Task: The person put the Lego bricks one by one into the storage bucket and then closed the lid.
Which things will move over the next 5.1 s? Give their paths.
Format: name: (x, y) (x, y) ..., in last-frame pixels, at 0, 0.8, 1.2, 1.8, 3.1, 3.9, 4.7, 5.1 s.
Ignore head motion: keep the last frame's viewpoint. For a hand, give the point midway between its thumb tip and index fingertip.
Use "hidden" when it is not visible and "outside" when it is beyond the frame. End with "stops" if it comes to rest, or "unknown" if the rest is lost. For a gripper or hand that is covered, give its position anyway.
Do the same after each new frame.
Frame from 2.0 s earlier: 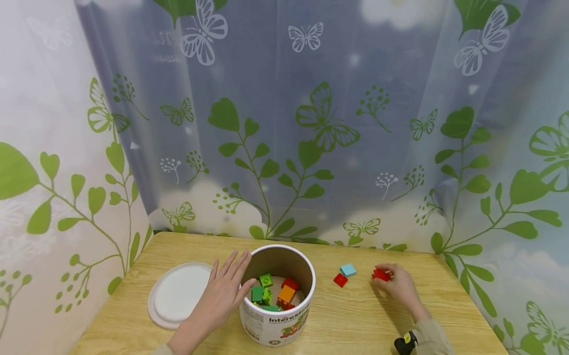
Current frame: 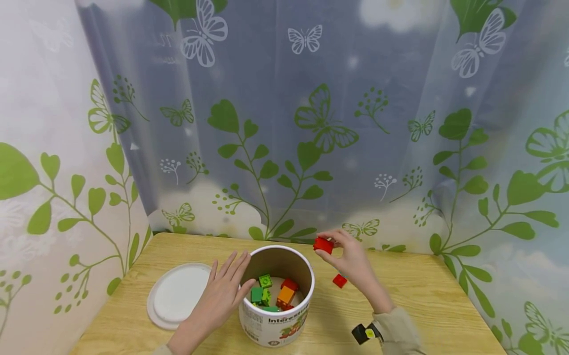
long red Lego brick: (324, 245) (292, 257) (285, 264) (275, 290) stops
right hand: (315, 241) (286, 253) (279, 260) (278, 259) (328, 245) (343, 261) (342, 266) (341, 259)

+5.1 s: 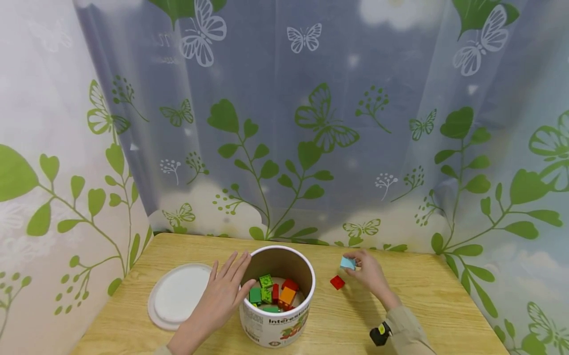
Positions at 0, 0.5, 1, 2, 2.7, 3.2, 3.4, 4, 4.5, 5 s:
light blue Lego brick: (348, 262) (347, 259) (339, 253) (304, 256) (285, 271) (281, 277) (266, 307) stops
right hand: (342, 259) (340, 254) (332, 249) (299, 252) (282, 268) (278, 273) (277, 272) (291, 261) (318, 251) (330, 256)

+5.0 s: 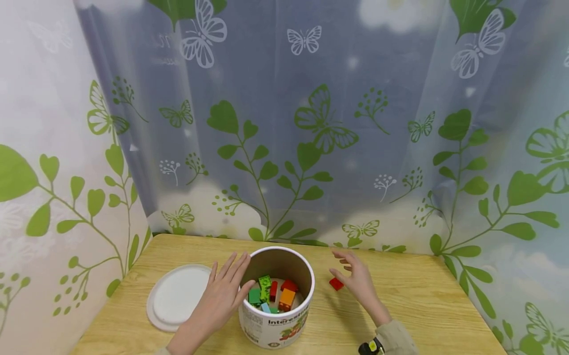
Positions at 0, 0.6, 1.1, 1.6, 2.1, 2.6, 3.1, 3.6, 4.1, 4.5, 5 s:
small red Lego brick: (336, 283) (336, 282) (336, 281) (338, 272) (335, 262) (326, 257) (307, 254) (291, 264) (286, 271) (272, 293) (272, 293)
right hand: (329, 257) (331, 272) (332, 276) (333, 267) (329, 258) (322, 253) (303, 250) (286, 261) (282, 267) (282, 264) (283, 262)

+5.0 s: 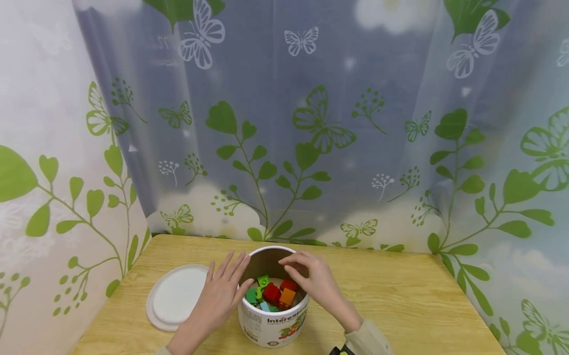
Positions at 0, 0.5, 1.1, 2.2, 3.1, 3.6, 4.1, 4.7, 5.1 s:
round white bucket lid: (180, 297) (180, 297) (180, 297) (180, 297) (174, 300) (173, 292) (166, 286) (178, 265) (208, 256)
left hand: (253, 265) (250, 267) (197, 255) (157, 288) (149, 288) (147, 275) (141, 269) (150, 249) (177, 242)
right hand: (282, 261) (273, 261) (233, 270) (207, 300) (213, 296) (213, 287) (210, 279) (223, 258) (250, 248)

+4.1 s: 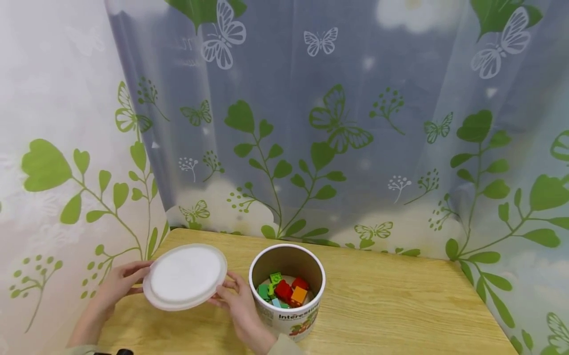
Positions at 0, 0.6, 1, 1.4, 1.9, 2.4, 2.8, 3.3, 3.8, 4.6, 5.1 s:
round white bucket lid: (185, 277) (196, 257) (225, 250) (252, 249) (281, 254) (291, 253) (292, 244) (293, 241) (294, 254) (285, 270) hidden
left hand: (160, 260) (170, 242) (195, 236) (220, 236) (247, 240) (256, 239) (257, 235) (258, 233) (261, 238) (255, 251) unknown
right hand: (224, 273) (238, 253) (264, 245) (290, 245) (318, 249) (328, 249) (329, 243) (332, 238) (330, 243) (320, 260) unknown

